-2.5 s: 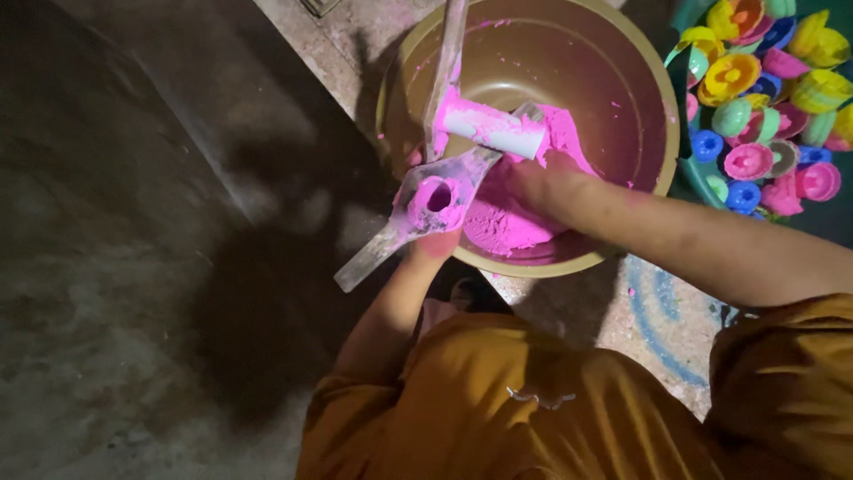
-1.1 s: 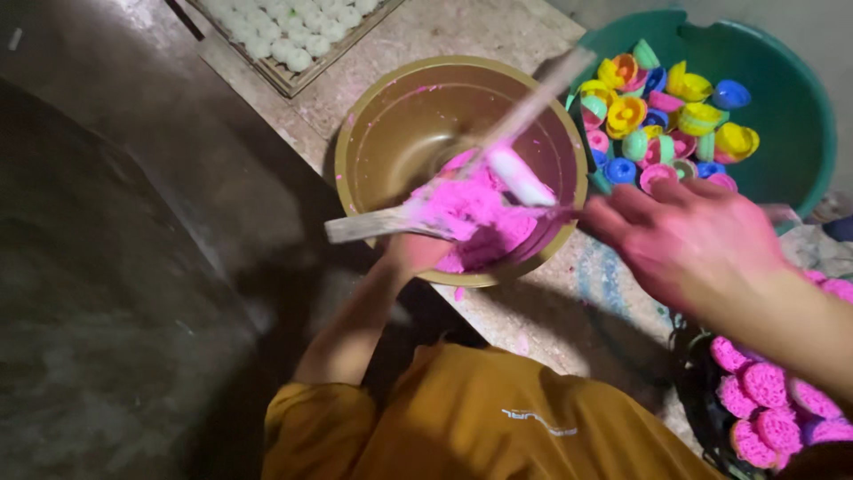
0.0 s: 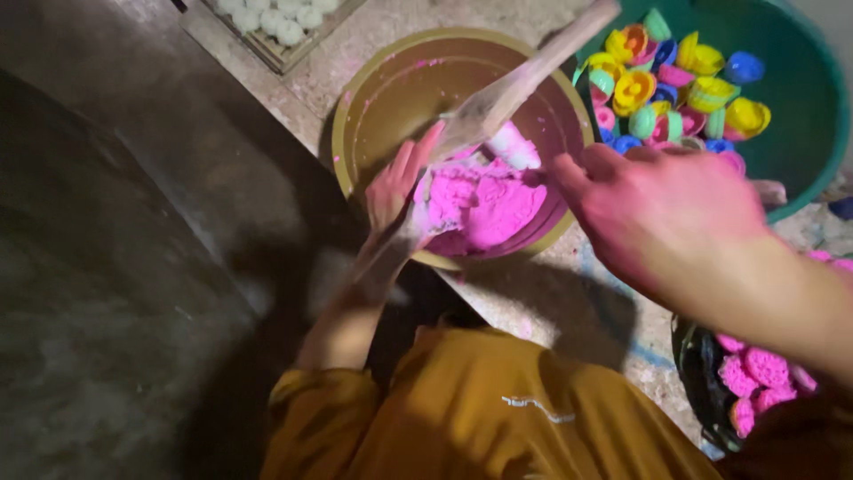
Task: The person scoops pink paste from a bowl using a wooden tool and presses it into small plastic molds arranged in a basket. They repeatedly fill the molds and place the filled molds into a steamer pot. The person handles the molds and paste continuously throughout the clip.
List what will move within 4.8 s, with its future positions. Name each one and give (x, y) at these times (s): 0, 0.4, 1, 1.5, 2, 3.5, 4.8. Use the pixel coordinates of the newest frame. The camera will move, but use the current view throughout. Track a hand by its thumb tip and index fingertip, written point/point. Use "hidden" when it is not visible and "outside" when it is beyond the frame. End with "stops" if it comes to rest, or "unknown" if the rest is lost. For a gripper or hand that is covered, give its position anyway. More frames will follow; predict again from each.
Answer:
wooden press half with brass barrel: (426, 213) (452, 216) (421, 164) (388, 136) (610, 316) outside outside
wooden press half with white plunger: (482, 117) (495, 143) (427, 84) (389, 60) (839, 347) outside outside
wooden spatula: (533, 176) (599, 220) (477, 231) (489, 226) (508, 231) stops
left hand: (444, 179)/(432, 121) (465, 195)/(461, 146) (436, 154)/(406, 112) (419, 132)/(370, 98) (610, 371)/(645, 337) outside outside
right hand: (625, 213)/(583, 176) (513, 234)/(491, 209) (523, 246)/(507, 216) (511, 247)/(497, 221) outside/(841, 273) outside outside

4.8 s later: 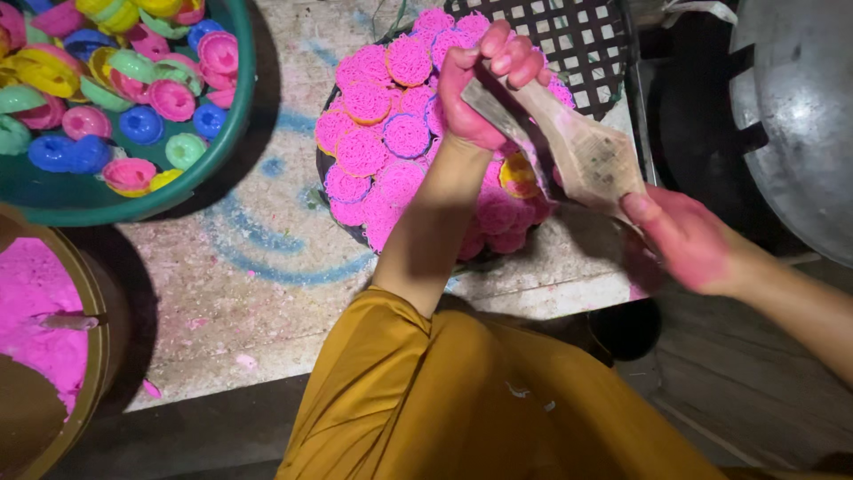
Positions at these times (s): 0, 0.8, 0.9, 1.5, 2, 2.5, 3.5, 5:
wooden press half with brass barrel: (546, 167) (532, 169) (544, 172) (566, 142) (663, 138) (689, 248) (634, 266) (459, 59)
wooden press half with white plunger: (593, 160) (583, 154) (593, 151) (616, 127) (714, 149) (702, 289) (651, 307) (495, 6)
pink plastic mold: hidden hidden hidden hidden hidden hidden (267, 3) (398, 62)
left hand: (472, 52)/(484, 58) (468, 38)/(484, 44) (475, 36)/(489, 41) (493, 3)/outside (475, 194)/(497, 126) (165, 90)/(150, 64) (279, 35)/outside outside
right hand: (638, 199)/(622, 214) (622, 189)/(600, 194) (626, 183)/(623, 208) (657, 165)/(630, 195) (693, 206)/(650, 188) (644, 277)/(605, 232) (610, 349)/(589, 280) (550, 20)/(532, 104)

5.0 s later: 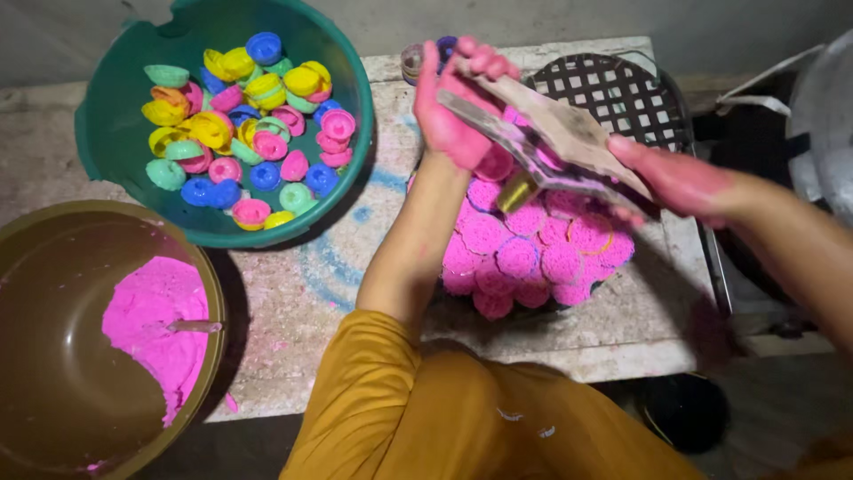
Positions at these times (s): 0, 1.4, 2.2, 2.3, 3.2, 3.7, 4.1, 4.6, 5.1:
wooden press half with brass barrel: (536, 167) (503, 142) (529, 90) (521, 81) outside outside (114, 436) (42, 455) (28, 417)
wooden press half with white plunger: (566, 131) (517, 118) (554, 71) (554, 66) outside (60, 434) (17, 380) outside outside
left hand: (424, 43)/(468, 52) (394, 56)/(417, 72) (476, 179)/(459, 115) (447, 191)/(445, 137) outside outside (146, 405)/(113, 397) (47, 415)/outside (45, 393)/outside
right hand: (611, 140)/(595, 201) (550, 120)/(575, 161) (584, 100)/(593, 125) (579, 113)/(584, 131) outside (38, 347)/outside (223, 303)/(215, 285) (156, 331)/(164, 320) (178, 354)/(176, 344)

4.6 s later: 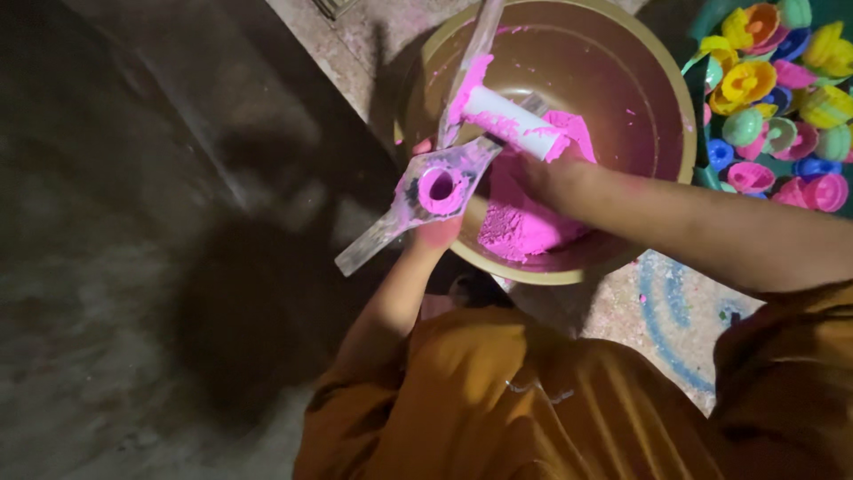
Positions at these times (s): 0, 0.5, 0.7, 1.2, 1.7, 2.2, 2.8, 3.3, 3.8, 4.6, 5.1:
wooden press half with brass barrel: (440, 189) (438, 149) (468, 167) (495, 195) (486, 191) (498, 182) (500, 153) (467, 129) (489, 129) (653, 322) outside
wooden press half with white plunger: (467, 96) (464, 56) (500, 88) (563, 144) (560, 132) (572, 120) (576, 73) (514, 15) (515, 2) outside outside
wooden spatula: hidden hidden (576, 217) (655, 209) (642, 217) (638, 227) (670, 221) (516, 120) (532, 156) (567, 189) (587, 208)
left hand: (471, 172)/(452, 145) (461, 148)/(440, 121) (474, 147)/(456, 112) (521, 201)/(527, 170) (510, 185)/(505, 132) (508, 182)/(516, 130) (520, 141)/(517, 88) (465, 111)/(459, 74) (500, 128)/(473, 63) (652, 375)/(704, 336) outside
right hand: (529, 187)/(533, 184) (569, 238)/(554, 221) (637, 231)/(593, 210) (569, 229)/(545, 193) (556, 215)/(545, 190) (547, 212)/(538, 185) (568, 183)/(564, 159) (550, 206)/(547, 126) (557, 188)/(556, 151) outside outside

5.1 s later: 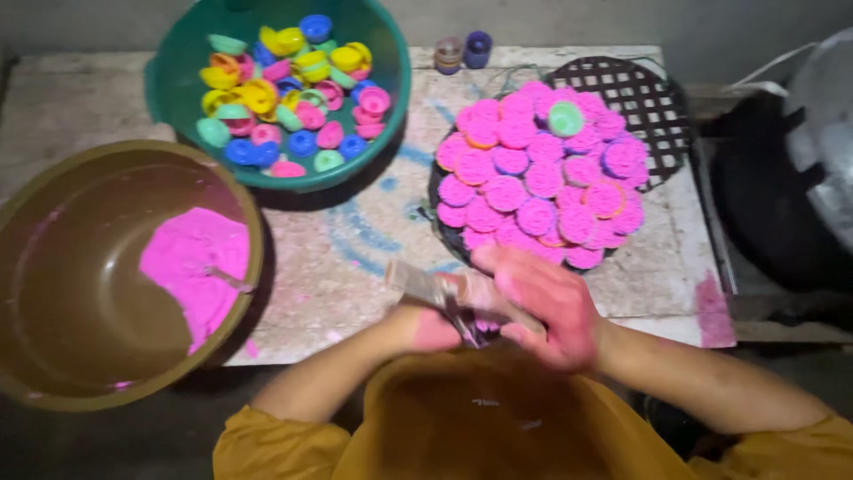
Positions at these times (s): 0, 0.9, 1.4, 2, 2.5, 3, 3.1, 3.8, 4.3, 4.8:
wooden press half with brass barrel: (464, 320) (622, 104) (578, 91) (583, 92) (588, 82) (588, 80) (591, 93) (736, 188) (765, 213) (759, 238)
wooden press half with white plunger: (482, 296) (707, 61) (623, 63) (626, 64) (629, 54) (635, 60) (642, 73) (774, 224) (787, 260) (785, 280)
mint green plastic mold: (328, 161) (328, 161) (328, 161) (328, 161) (328, 161) (328, 161) (328, 161) (328, 161) (336, 173) (497, 154)
left hand: (487, 270)/(504, 266) outside outside outside outside outside (550, 20)/(575, 77) (347, 156)/(331, 146) (346, 177)/(337, 163) (514, 181)/(496, 161)
right hand: (505, 329)/(498, 264) (757, 119)/(701, 149) (659, 92)/(629, 144) (658, 88)/(640, 149) (656, 81)/(639, 141) (667, 88)/(646, 133) (674, 97)/(641, 136) (783, 254)/(717, 214) (790, 289)/(736, 241) (773, 316)/(724, 265)

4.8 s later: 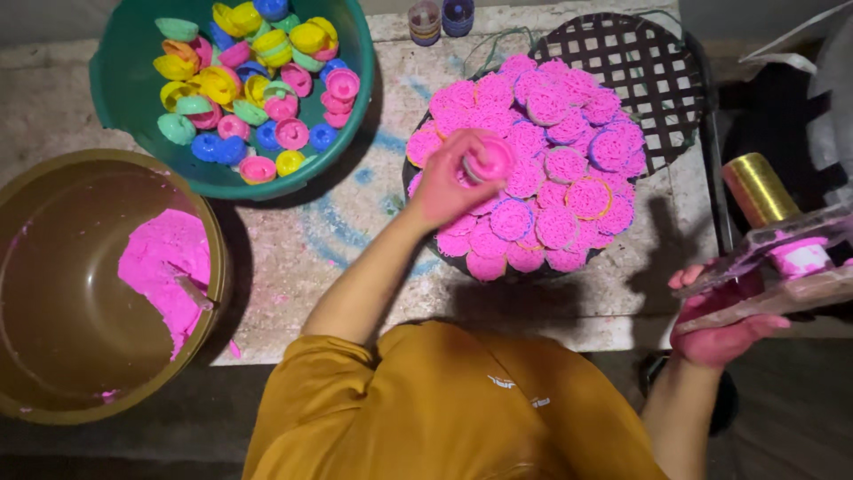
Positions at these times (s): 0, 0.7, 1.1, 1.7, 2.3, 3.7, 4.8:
wooden press half with brass barrel: (780, 240) (765, 245) (658, 178) (516, 152) (511, 158) (542, 101) (684, 204)
wooden press half with white plunger: (804, 291) (799, 294) (725, 194) (549, 116) (542, 126) (580, 84) (738, 199)
mint green plastic mold: (473, 167) (487, 158) (495, 157) (495, 161) hidden hidden hidden
pink plastic mold: (489, 159) (536, 184) (551, 184) stops
left hand: (497, 186)/(476, 163) (546, 219)/(543, 139) (524, 147)/(514, 87) (393, 42)/(432, 57) (398, 44)/(434, 64) (478, 82)/(510, 96) (492, 187)/(482, 178)
right hand: (785, 332)/(735, 267) (776, 336)/(737, 271) (731, 260)/(657, 222) (600, 125)/(611, 188) (589, 134)/(584, 182) (617, 115)/(618, 148) (735, 264)/(666, 247)

